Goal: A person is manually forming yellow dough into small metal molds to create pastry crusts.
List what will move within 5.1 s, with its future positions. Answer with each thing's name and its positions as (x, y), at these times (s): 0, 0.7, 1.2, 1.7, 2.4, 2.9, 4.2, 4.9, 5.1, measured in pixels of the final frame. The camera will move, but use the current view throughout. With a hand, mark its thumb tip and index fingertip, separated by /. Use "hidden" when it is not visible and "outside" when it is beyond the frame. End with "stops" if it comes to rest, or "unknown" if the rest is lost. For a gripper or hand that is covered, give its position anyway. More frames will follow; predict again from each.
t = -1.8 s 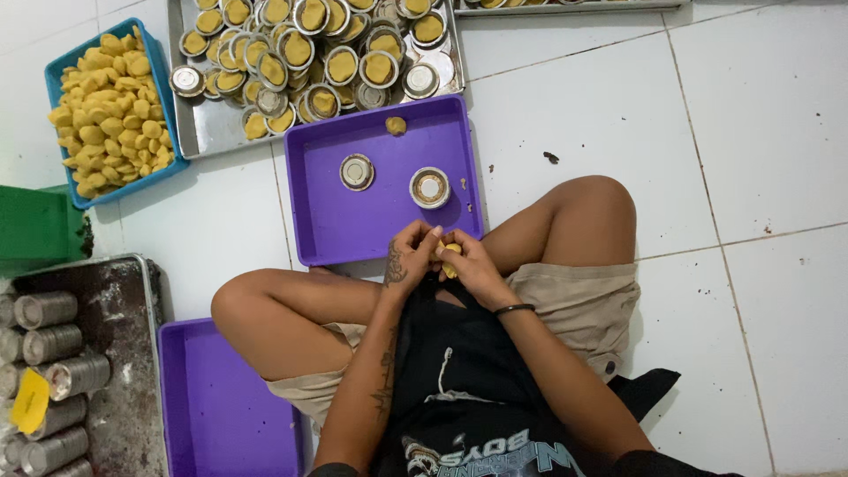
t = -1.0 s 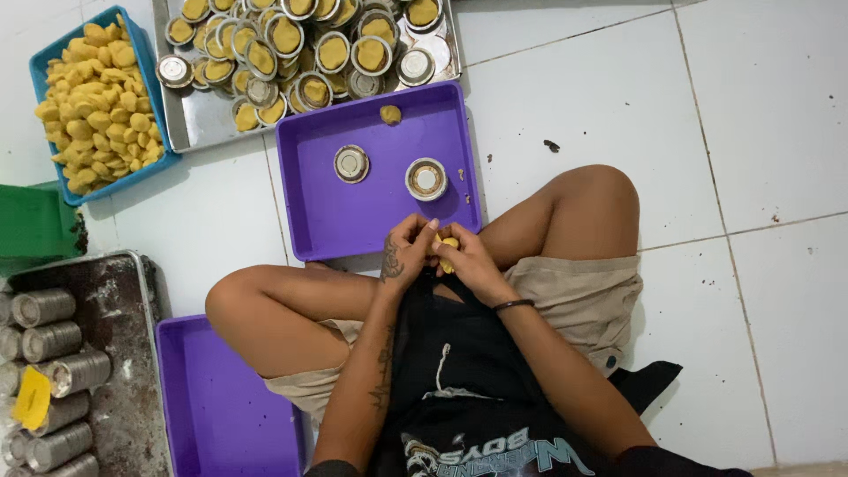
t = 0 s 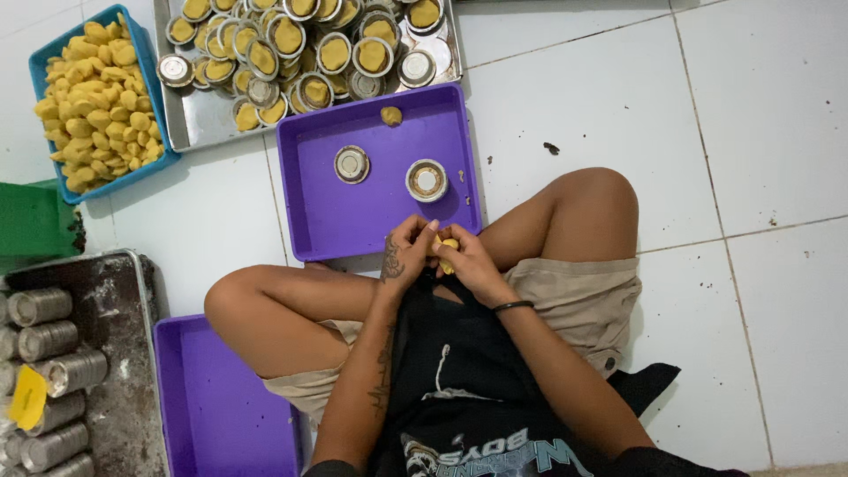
yellow dough piece: hidden hidden hidden (389, 216) (319, 20) (319, 20) (354, 79) (408, 137) (426, 173)
left hand: (435, 227)/(434, 238) (434, 227)/(434, 238) (436, 228)/(436, 239) (380, 199)/(387, 202) (453, 228)/(446, 212) (378, 129)/(378, 125) (358, 89)/(350, 86) (410, 147)/(406, 143) (431, 187)/(424, 182)
right hand: (430, 250)/(432, 248) (432, 251)/(434, 249) (433, 253)/(436, 249) (438, 251)/(437, 230) (446, 223)/(432, 235) (439, 235)/(425, 242) (435, 238)/(425, 246) (432, 243)/(426, 244) (438, 243)/(430, 239)

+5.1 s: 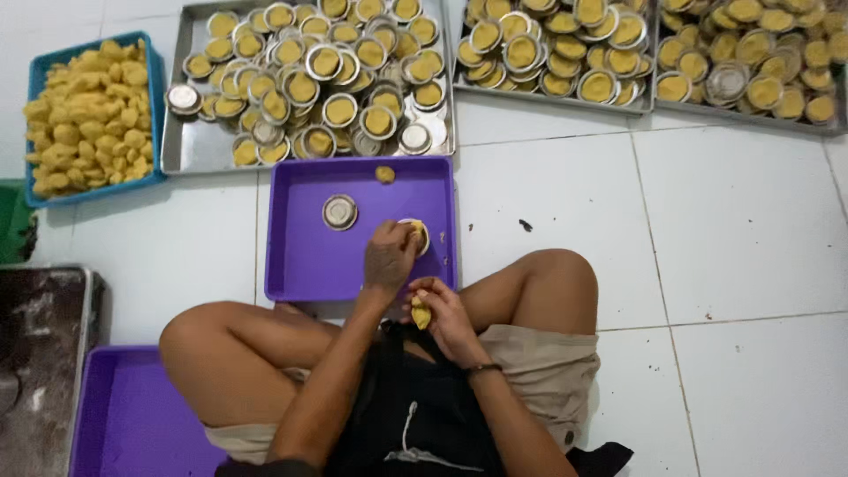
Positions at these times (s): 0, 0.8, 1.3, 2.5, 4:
yellow dough piece: (417, 231) (406, 294) (398, 295) (386, 279) hidden
small round metal mold: (412, 237) (408, 298) (402, 296) (392, 278) hidden
small round metal mold: hidden hidden hidden (409, 290) (412, 308)
left hand: (419, 243)/(413, 238) (409, 300)/(397, 285) (390, 287)/(392, 299) (392, 286)/(394, 278) (407, 302)/(412, 309)
right hand: (418, 297)/(411, 292) (406, 305)/(403, 317) (419, 304)/(401, 318) (417, 302)/(409, 301) (419, 306)/(415, 311)

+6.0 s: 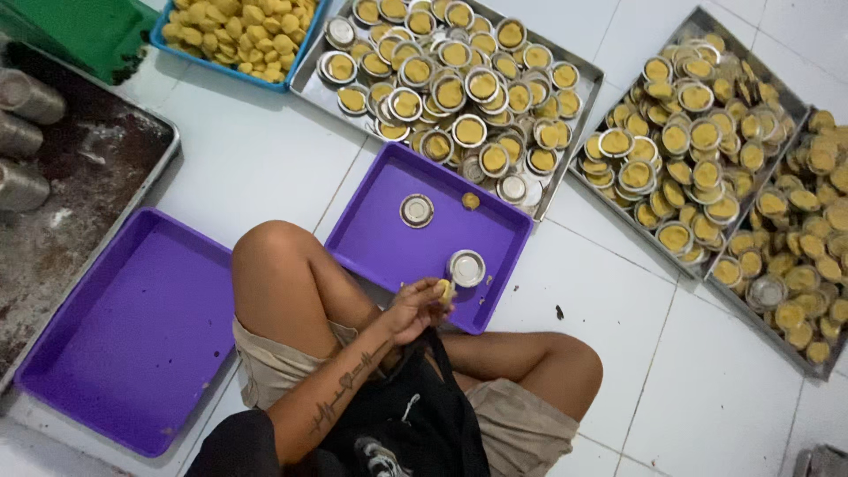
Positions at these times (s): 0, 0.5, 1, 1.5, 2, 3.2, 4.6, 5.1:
handful of yellow dough: (445, 288) (444, 297) (444, 299) (446, 319) (438, 296) hidden hidden hidden
small yellow dough ball: (470, 200) (470, 200) (470, 200) (470, 200) (470, 200) hidden (440, 341) (440, 327)
small round metal mold: hidden (442, 297) (444, 298) (443, 319) (435, 298) hidden hidden hidden
small round metal mold: (465, 268) (465, 268) (465, 268) (465, 268) (465, 268) (468, 269) (441, 351) (442, 336)
left hand: (441, 295)/(444, 288) (448, 296)/(444, 287) (450, 303)/(451, 289) (446, 307)/(448, 314) (436, 291)/(429, 299) (477, 285)/(475, 278) (441, 349)/(436, 354) (438, 335)/(436, 341)

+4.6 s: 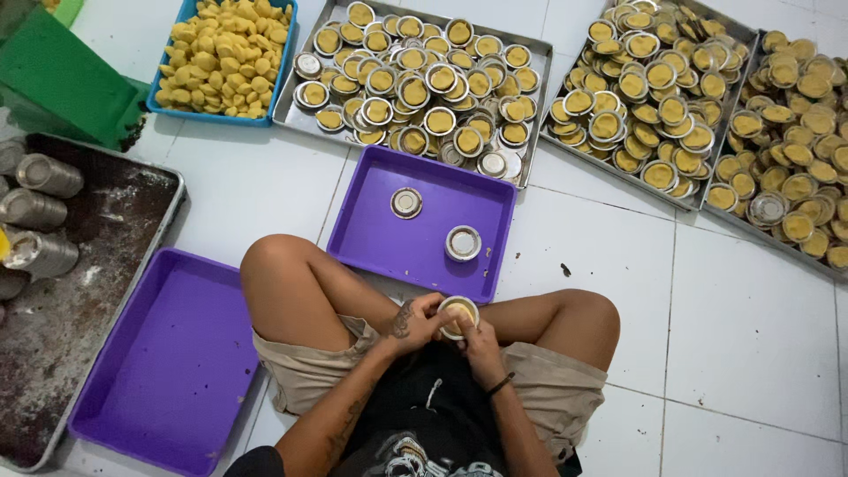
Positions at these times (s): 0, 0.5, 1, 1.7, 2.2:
small yellow dough ball: (458, 317) (456, 305) (455, 306) (420, 182) hidden
small round metal mold: (457, 317) (456, 303) (454, 304) (419, 183) hidden
left hand: (456, 312)/(453, 319) (450, 300)/(450, 307) (451, 301)/(451, 309) (424, 224)/(423, 207) (457, 326)/(455, 314)
right hand: (463, 316)/(458, 333) (474, 313)/(459, 321) (467, 315)/(452, 319) (479, 307)/(454, 317) (470, 311)/(458, 319)

